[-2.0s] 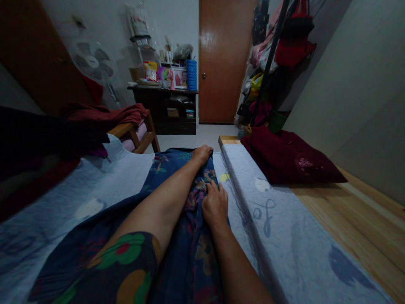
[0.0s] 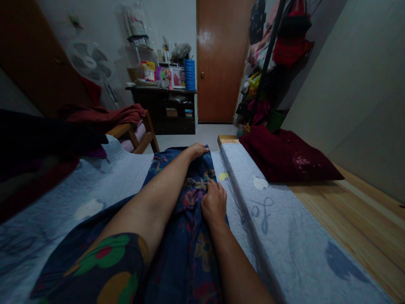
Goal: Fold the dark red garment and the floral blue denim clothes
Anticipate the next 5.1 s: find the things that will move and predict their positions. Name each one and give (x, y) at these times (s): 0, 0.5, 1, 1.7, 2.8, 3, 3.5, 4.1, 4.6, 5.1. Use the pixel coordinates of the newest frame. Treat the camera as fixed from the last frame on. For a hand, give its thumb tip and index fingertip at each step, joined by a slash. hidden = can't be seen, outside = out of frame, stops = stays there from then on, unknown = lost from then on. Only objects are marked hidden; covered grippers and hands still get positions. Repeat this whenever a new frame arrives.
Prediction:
floral blue denim garment: (182, 226) (182, 226) (182, 226) (182, 230) (178, 240) (181, 236) (185, 223) (191, 215) (187, 216) (187, 217)
left hand: (210, 152)/(209, 154) (203, 159)/(210, 149) (204, 155)/(207, 144) (215, 169)/(215, 161) (176, 207)/(178, 191) stops
right hand: (209, 194)/(207, 182) (209, 194)/(207, 182) (209, 194)/(206, 182) (210, 193)/(206, 180) (197, 191)/(203, 180) (197, 186)/(201, 184) (198, 167)/(199, 164) (206, 152)/(207, 154) (207, 152)/(208, 154) (210, 151)/(212, 148)

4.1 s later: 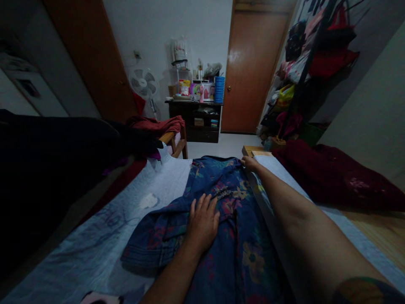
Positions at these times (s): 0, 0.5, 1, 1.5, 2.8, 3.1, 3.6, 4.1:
floral blue denim garment: (223, 223) (223, 223) (224, 224) (223, 224) (225, 230) stops
right hand: (239, 162)/(240, 164) (240, 162)/(241, 164) (244, 162)/(245, 159) (230, 173)/(233, 169) (230, 173)/(231, 170) (232, 174)/(231, 169) (231, 173)/(231, 167) (229, 174)/(224, 168)

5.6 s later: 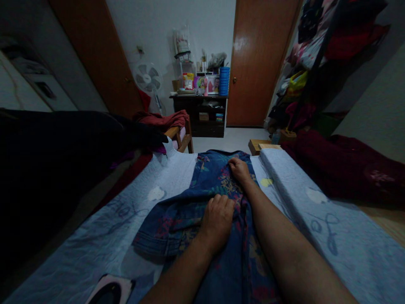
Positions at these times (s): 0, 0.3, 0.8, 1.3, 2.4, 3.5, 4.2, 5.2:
floral blue denim garment: (234, 226) (234, 227) (235, 229) (235, 233) (227, 235) (227, 242) (214, 253) (212, 253)
left hand: (229, 209)/(232, 211) (229, 213)/(231, 212) (231, 213)/(231, 210) (233, 218)/(239, 207) (225, 205)/(233, 196) (231, 208)/(229, 210) (172, 261)/(163, 228) (133, 238)/(136, 222)
right hand: (231, 163)/(227, 162) (234, 165)/(227, 159) (238, 166)/(234, 163) (235, 167)/(236, 162) (243, 202)/(241, 200) (239, 207)/(230, 192) stops

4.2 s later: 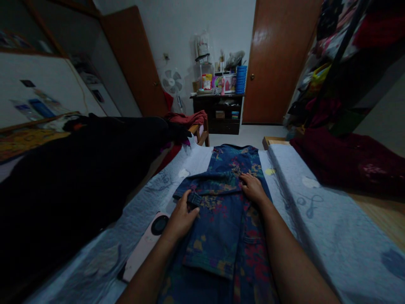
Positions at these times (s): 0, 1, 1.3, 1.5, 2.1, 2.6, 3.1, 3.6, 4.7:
left hand: (197, 207)/(191, 190) (174, 192)/(174, 185) (171, 200)/(174, 194) (182, 187)/(187, 183) (197, 178)/(193, 184) (197, 179)/(197, 181) (194, 177)/(198, 175) (202, 207)/(203, 200) (221, 199)/(228, 193)

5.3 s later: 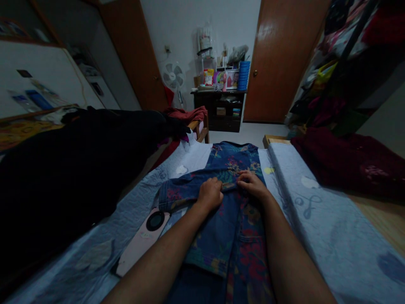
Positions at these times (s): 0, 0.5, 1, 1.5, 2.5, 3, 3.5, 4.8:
left hand: (218, 192)/(221, 191) (218, 190)/(221, 188) (214, 194)/(218, 193) (185, 175)/(181, 181) (181, 178)/(177, 178) (179, 174)/(181, 171) (217, 188)/(212, 177) (219, 182)/(218, 173)
right hand: (238, 183)/(238, 183) (239, 184)/(236, 183) (235, 178)/(235, 183) (225, 186)/(222, 182) (226, 186)/(222, 181) (226, 186)/(222, 181) (225, 186)/(222, 180) (229, 186)/(222, 180)

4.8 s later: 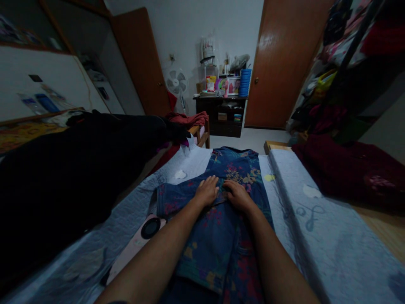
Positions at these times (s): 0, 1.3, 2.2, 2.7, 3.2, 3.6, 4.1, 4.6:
left hand: (218, 188)/(218, 179) (238, 180)/(231, 173) (214, 185)/(207, 176) (203, 189)/(196, 181) (201, 187)/(191, 180) stops
right hand: (229, 193)/(222, 186) (244, 190)/(240, 179) (244, 189)/(240, 179) (244, 189)/(241, 179) (243, 189)/(241, 179) (243, 189)/(241, 179) (244, 188)/(241, 180) (246, 178)/(242, 183)

